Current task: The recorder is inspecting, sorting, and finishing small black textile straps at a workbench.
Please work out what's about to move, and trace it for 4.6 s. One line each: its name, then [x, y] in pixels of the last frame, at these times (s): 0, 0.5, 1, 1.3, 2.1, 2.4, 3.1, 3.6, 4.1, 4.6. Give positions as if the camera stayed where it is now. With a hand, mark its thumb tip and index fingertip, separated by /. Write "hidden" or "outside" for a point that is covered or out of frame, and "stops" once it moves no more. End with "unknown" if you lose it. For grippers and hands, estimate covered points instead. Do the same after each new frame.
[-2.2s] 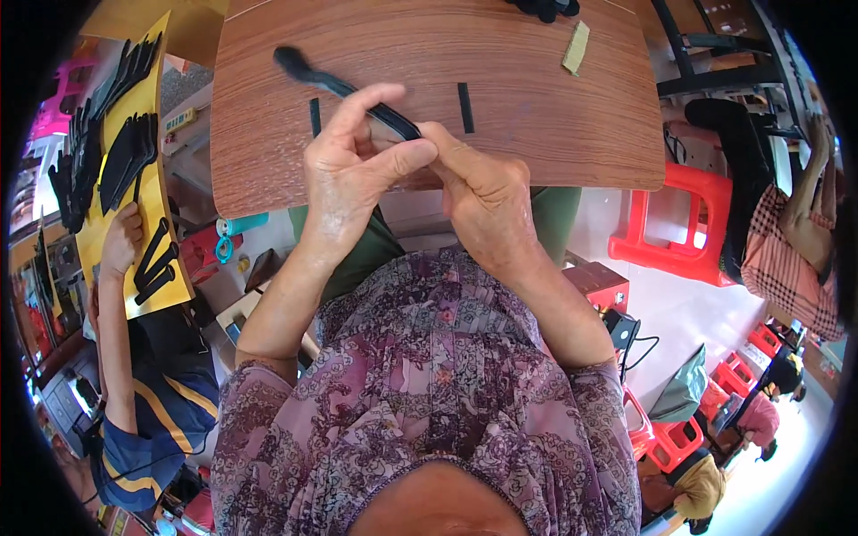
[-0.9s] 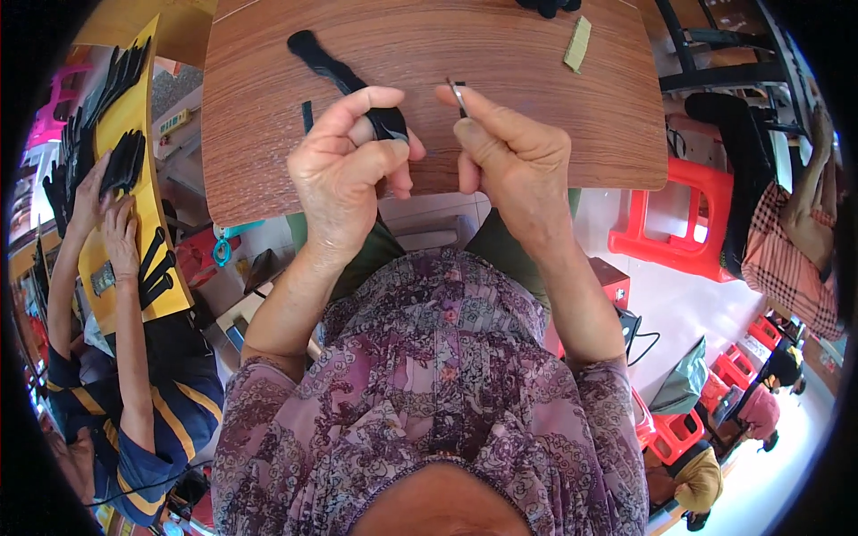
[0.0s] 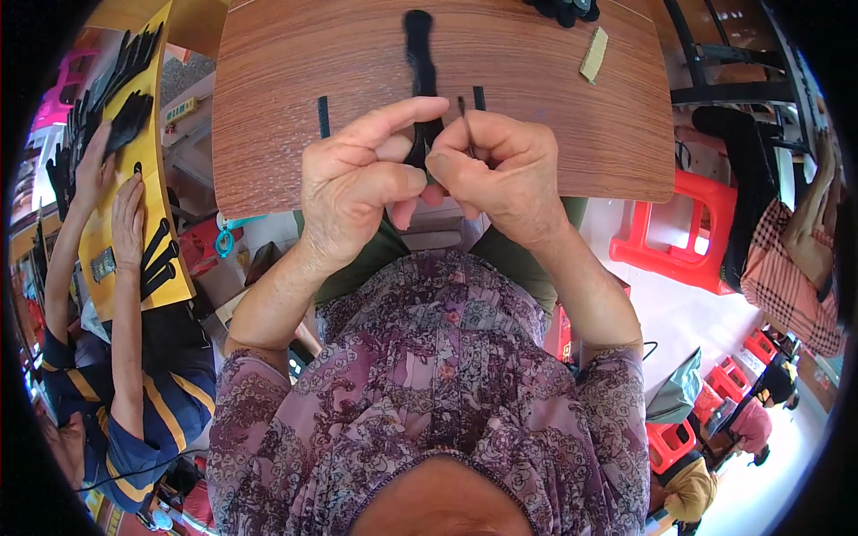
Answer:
stack of black straps: [425, 86] [392, 58] [421, 57] [418, 92] [480, 125] [431, 85] [367, 73] [349, 119] [186, 118] [194, 92]
single black strap: hidden hidden hidden hidden hidden hidden [416, 154] [444, 98] outside outside
thin metal pick tool: [469, 134] [424, 120] [421, 113] [404, 175] [385, 222] [398, 203] hidden hidden outside outside
left hand: [415, 176]/[434, 110] [387, 160]/[379, 75] [384, 174]/[393, 105] [371, 202]/[411, 154] [381, 184]/[427, 132] [406, 198]/[424, 160] [376, 128]/[378, 150] [311, 158]/[318, 153] [213, 135]/[233, 137] [216, 113]/[243, 109]
right hand: [433, 165]/[435, 169] [406, 155]/[418, 153] [404, 158]/[426, 166] [396, 203]/[401, 197] [391, 215]/[390, 215] [400, 217]/[405, 212] [402, 215]/[438, 128] [532, 103]/[540, 110] outside [348, 2]/outside

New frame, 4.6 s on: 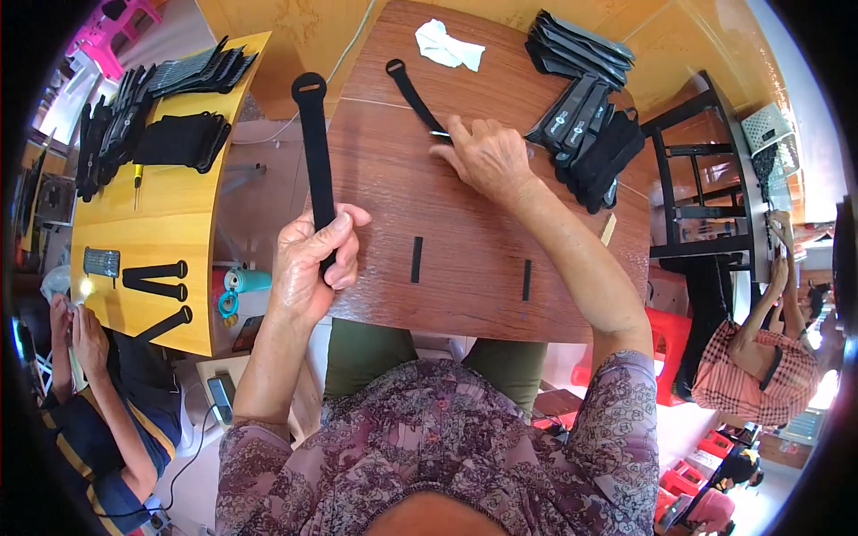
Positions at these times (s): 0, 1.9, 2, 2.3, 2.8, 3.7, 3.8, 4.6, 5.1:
stack of black straps: [319, 174] [459, 232] [459, 232] [463, 236] [449, 242] [447, 253] [447, 253] [446, 244] [449, 246]
single black strap: [424, 113] [486, 177] stops
thin metal pick tool: [445, 135] [511, 316] [511, 317] [513, 311] stops
left hand: [339, 210]/[359, 216] [486, 258]/[495, 244] [487, 257]/[495, 243] [490, 259]/[498, 245] [488, 264]/[495, 250] [490, 272]/[489, 253] stops
right hand: [446, 145]/[458, 125] [512, 330]/[512, 298] [512, 328]/[511, 296] [514, 322]/[511, 291] [514, 321]/[508, 288] [513, 316]/[510, 285] [513, 318]/[508, 286] [513, 318]/[510, 282] [513, 319]/[507, 288]

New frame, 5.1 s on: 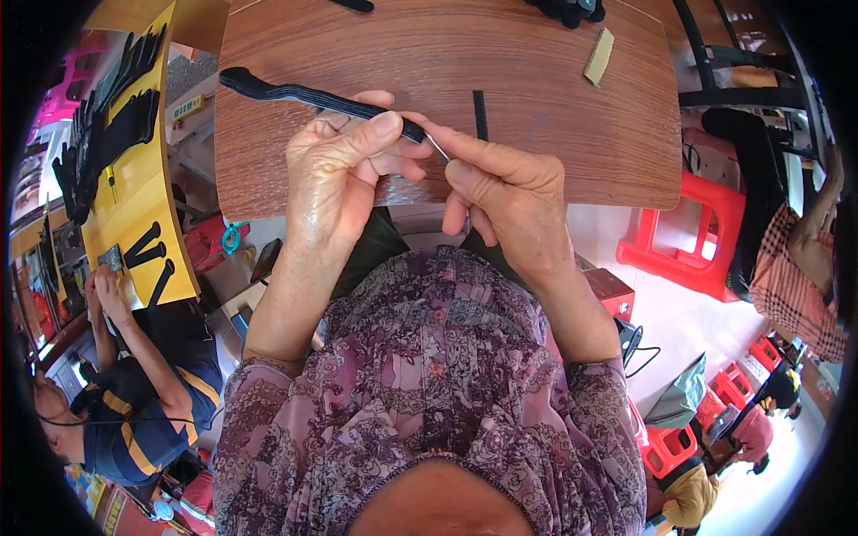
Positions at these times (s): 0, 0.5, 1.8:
left hand: [388, 120]/[389, 97] [397, 133]/[389, 102] [369, 121]/[389, 106]

